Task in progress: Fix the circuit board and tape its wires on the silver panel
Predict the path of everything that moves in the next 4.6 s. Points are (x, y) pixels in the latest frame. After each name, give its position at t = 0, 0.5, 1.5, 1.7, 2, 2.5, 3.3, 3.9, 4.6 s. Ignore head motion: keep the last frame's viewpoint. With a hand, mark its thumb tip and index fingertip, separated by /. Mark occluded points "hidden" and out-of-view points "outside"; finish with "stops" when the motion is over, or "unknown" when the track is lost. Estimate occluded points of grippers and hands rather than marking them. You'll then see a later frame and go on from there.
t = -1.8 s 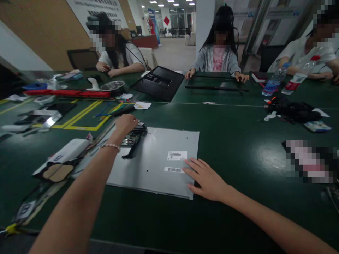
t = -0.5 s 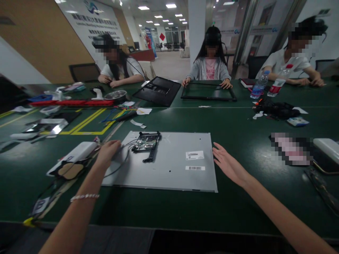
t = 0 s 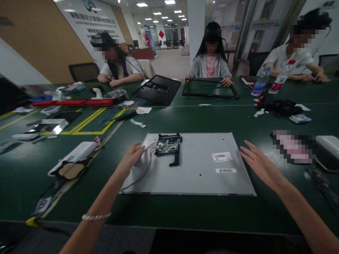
silver metal panel: (189, 162) (224, 166) (229, 166) stops
circuit board in black bracket with wires: (168, 145) (168, 145) (168, 145) (168, 145) (168, 145) (213, 152) (224, 157) stops
left hand: (144, 146)/(143, 144) (178, 159)/(177, 147) (144, 125)/(143, 128) (146, 125)/(144, 128) (172, 129)/(171, 121) (207, 163)/(208, 141) (220, 168)/(222, 145) (149, 125)/(145, 118) (144, 123)/(142, 127)
right hand: (253, 150)/(246, 141) (261, 166)/(262, 152) (253, 172)/(253, 159) (243, 169)/(239, 157) (216, 172)/(208, 165) (232, 179)/(226, 174) (247, 183)/(241, 170) (254, 187)/(248, 178) (250, 183)/(244, 175)

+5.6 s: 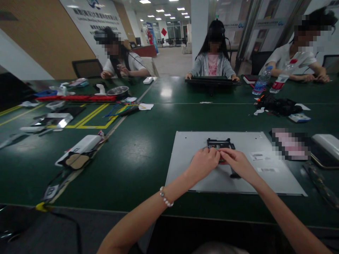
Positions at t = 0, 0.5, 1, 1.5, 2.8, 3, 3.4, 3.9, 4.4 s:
long white tape strip: hidden (216, 149) (208, 143) (202, 139) (208, 140) stops
short white tape strip: (183, 133) (223, 152) (241, 151) (244, 148) (239, 149) (238, 149) (238, 149) (239, 151) (240, 152)
left hand: (214, 156)/(215, 156) (213, 157)/(214, 155) (206, 144)/(208, 143) (218, 153)/(212, 143) (238, 161)/(239, 153) (238, 160)/(239, 152) (238, 160)/(238, 153) (233, 154)/(234, 146) (218, 151)/(214, 142)
right hand: (221, 154)/(216, 153) (225, 156)/(224, 153) (244, 152)/(243, 149) (245, 149)/(245, 148) (239, 151)/(239, 150) (239, 151)/(237, 151) (240, 152)/(238, 151) (243, 151)/(240, 150) (255, 152)/(250, 148)

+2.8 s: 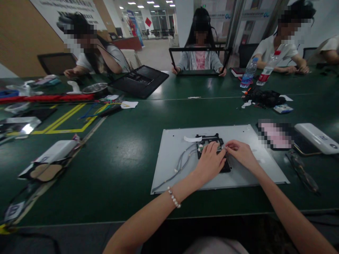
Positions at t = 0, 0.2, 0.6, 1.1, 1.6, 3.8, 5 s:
silver metal panel: (213, 157) (213, 157) (213, 157) (213, 157) (213, 157) (213, 157) (188, 157)
short white tape strip: (224, 147) (223, 147) (222, 146) (224, 150) (136, 142) stops
left hand: (225, 159)/(225, 151) (224, 159)/(225, 150) (224, 158)/(224, 151) (218, 153)/(220, 144) (204, 151)/(200, 141) (256, 250)/(276, 241) (218, 185)/(221, 173)
right hand: (226, 148)/(225, 148) (226, 148)/(224, 149) (226, 149)/(225, 148) (229, 148)/(226, 148) (241, 148)/(236, 145) (261, 154)/(259, 149) (235, 165)/(229, 152)

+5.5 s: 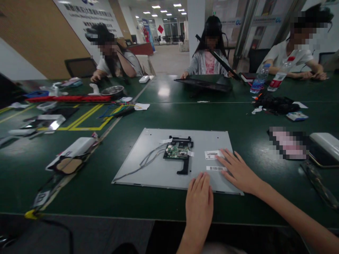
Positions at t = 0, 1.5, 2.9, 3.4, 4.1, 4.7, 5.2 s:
silver metal panel: (181, 158) (157, 155) stops
circuit board in black bracket with wires: (177, 150) (155, 143) (152, 141) (146, 139) (138, 134) stops
short white tape strip: (191, 154) (191, 154) (191, 154) (191, 154) (191, 154) (164, 132) (149, 120)
left hand: (207, 187)/(211, 176) (165, 163)/(164, 150) (162, 155)/(162, 144) (155, 150)/(156, 141) (150, 140)/(150, 135) (145, 122)/(146, 123) (143, 121)/(144, 121)
right hand: (223, 172)/(216, 157) (191, 165)/(188, 153) stops

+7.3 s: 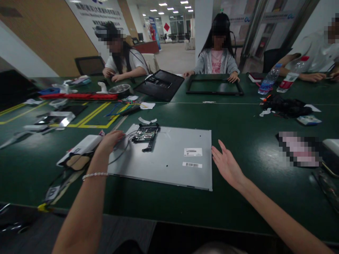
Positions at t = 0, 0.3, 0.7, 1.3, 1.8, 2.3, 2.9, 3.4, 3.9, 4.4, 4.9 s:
silver metal panel: hidden (164, 157) (164, 158) (175, 162) (192, 165) (208, 166) (221, 168) (226, 166) stops
circuit board in black bracket with wires: (146, 134) (146, 134) (146, 134) (146, 134) (146, 134) (146, 134) (146, 134) (146, 134) (198, 145) (216, 152) (222, 155)
right hand: (223, 149)/(221, 139) (224, 150)/(221, 142) (229, 152)/(221, 146) (247, 157)/(236, 149) (273, 158)/(257, 150) (291, 160)/(275, 149) (289, 162)/(287, 150) (273, 162)/(276, 148) (270, 161)/(271, 147) (266, 163)/(269, 148) (265, 162)/(268, 148)

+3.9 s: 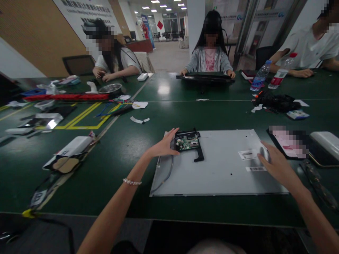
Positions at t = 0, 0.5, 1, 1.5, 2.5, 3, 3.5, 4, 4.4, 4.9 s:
circuit board in black bracket with wires: (187, 143) (205, 148) (211, 151) stops
long white tape strip: (137, 121) (137, 121) (137, 121) (137, 121) (136, 121) (134, 129) stops
short white tape strip: (147, 120) (147, 120) (147, 120) (147, 120) (148, 120) (147, 127) stops
left hand: (179, 154)/(180, 129) (195, 161)/(196, 134) (203, 166)/(202, 136) (202, 167)/(202, 137) (152, 123)/(148, 121) (151, 130)/(148, 130) (146, 131)/(145, 132) (148, 131)/(144, 133) (145, 130)/(144, 134) (143, 131)/(143, 134)
right hand: (258, 155)/(260, 142) (254, 157)/(257, 143) (254, 157)/(257, 143) (242, 155)/(243, 139) (217, 155)/(215, 139) stops

